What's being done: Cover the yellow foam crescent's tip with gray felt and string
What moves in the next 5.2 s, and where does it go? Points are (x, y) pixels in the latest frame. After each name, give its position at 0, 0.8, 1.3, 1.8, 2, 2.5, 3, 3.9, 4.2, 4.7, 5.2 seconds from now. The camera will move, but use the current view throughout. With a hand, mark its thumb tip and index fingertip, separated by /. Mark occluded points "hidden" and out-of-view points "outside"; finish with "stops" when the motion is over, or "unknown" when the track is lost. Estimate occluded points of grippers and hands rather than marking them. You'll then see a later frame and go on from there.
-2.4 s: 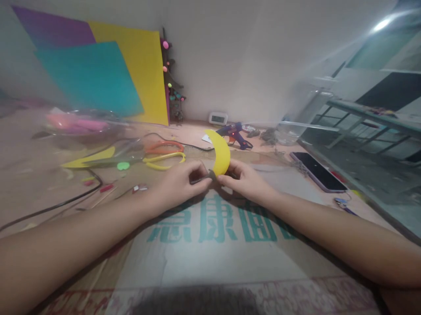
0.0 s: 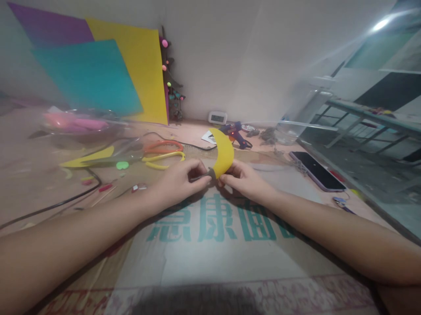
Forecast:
yellow foam crescent with gray felt tip: (224, 154) (227, 155) (221, 152) (222, 154) (222, 154) (224, 155) (227, 157) (223, 155) (225, 153) (236, 159) (237, 160)

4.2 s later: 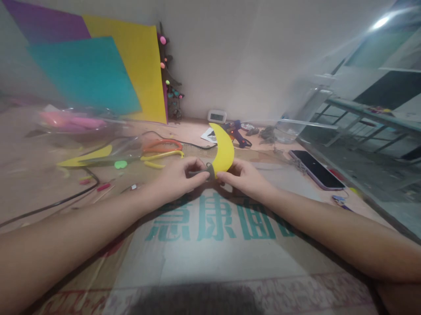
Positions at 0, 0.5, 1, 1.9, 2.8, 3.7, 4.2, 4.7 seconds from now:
yellow foam crescent with gray felt tip: (224, 152) (235, 158) (236, 158) (236, 159) (233, 154) (233, 157) (228, 153) (229, 153)
right hand: (215, 176)/(215, 172) (216, 178)/(216, 181) (219, 181)/(217, 177) (222, 182)/(218, 177) (218, 181)/(216, 180) (221, 180)/(220, 177) (218, 178)/(219, 177) (218, 178)/(218, 177)

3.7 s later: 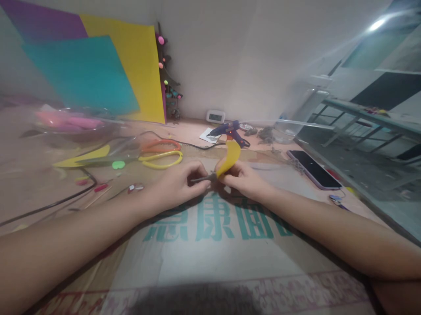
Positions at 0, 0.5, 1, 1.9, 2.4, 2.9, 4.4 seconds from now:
yellow foam crescent with gray felt tip: (231, 157) (227, 153) (227, 154) (221, 151) (221, 150) (218, 156) (228, 151)
left hand: (209, 183)/(204, 183) (208, 182)/(203, 183) (208, 182)/(204, 182) (208, 179)/(200, 181) (209, 176)/(208, 177) (209, 179)/(213, 179) (207, 177)/(211, 176)
right hand: (219, 180)/(218, 177) (216, 178)/(217, 177) (216, 178)/(216, 177) (215, 171)/(217, 175) (222, 171)/(218, 165) (218, 172)/(217, 173) (214, 171)/(218, 175)

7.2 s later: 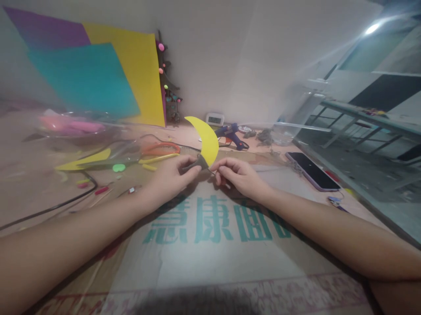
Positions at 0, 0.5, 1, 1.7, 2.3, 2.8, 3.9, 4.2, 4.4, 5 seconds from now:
yellow foam crescent with gray felt tip: (209, 143) (213, 143) (223, 176) (220, 200) (209, 194) (211, 193) (209, 194) (218, 188) (222, 191) (215, 193)
dark blue hot glue gun: (231, 135) (231, 135) (231, 135) (231, 135) (231, 135) (231, 135) (231, 133) (237, 131) (252, 129) (252, 176)
thin gray string: (212, 173) (217, 174) hidden hidden (228, 187) (239, 191) stops
left hand: (201, 167)/(201, 173) (203, 169)/(205, 169) (202, 163)/(205, 165) (205, 171)/(205, 176) (202, 166)/(199, 170) (202, 163)/(197, 171) (203, 164)/(200, 171) (203, 166)/(199, 172) (204, 167)/(195, 176) (202, 166)/(193, 176)
right hand: (218, 169)/(212, 171) (224, 158)/(223, 169) (228, 168)/(224, 167) (216, 176)/(207, 173) (241, 192)/(245, 198) (257, 147)/(257, 152) (228, 144)/(232, 138) (232, 139)/(233, 143) (241, 138)/(243, 147) (240, 183)/(243, 183)

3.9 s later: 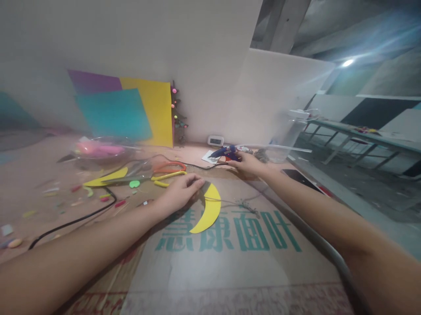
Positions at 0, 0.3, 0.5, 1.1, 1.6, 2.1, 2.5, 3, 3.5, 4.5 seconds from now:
yellow foam crescent with gray felt tip: (211, 207) (219, 202) (222, 205) (217, 206) stops
dark blue hot glue gun: (229, 153) (234, 152) (246, 151) (246, 191) (246, 190) (243, 193) (239, 198) stops
right hand: (227, 162)/(230, 157) (230, 158)/(232, 162) (238, 158)/(240, 165) (238, 197)/(241, 198) (239, 193)/(245, 199) (237, 199)/(244, 201) (231, 205)/(245, 204) (231, 206)/(242, 204) (231, 206)/(240, 204) (232, 201)/(247, 202)

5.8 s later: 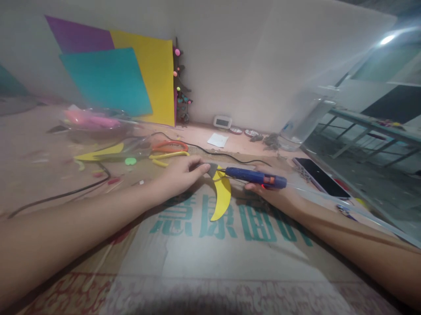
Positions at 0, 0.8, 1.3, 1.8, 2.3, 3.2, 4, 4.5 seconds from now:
yellow foam crescent with gray felt tip: (222, 192) (222, 192) (222, 192) (223, 195) (224, 197) (224, 195) (223, 203) (223, 203)
dark blue hot glue gun: (256, 178) (261, 175) (267, 157) (251, 132) (236, 134) stops
thin gray string: (220, 179) (220, 179) (220, 179) (220, 179) (220, 179) (243, 184) (234, 187) (228, 189)
left hand: (211, 166)/(204, 176) (210, 166)/(203, 176) (211, 166)/(203, 177) (212, 168)/(205, 178) (212, 168)/(205, 179) (213, 168)/(204, 179) (214, 174)/(206, 183) (215, 174)/(206, 183)
right hand: (242, 183)/(258, 186) (249, 176)/(255, 180) (262, 157)/(253, 170) (245, 136)/(246, 143) (233, 140)/(235, 142) (246, 180)/(243, 186) unknown

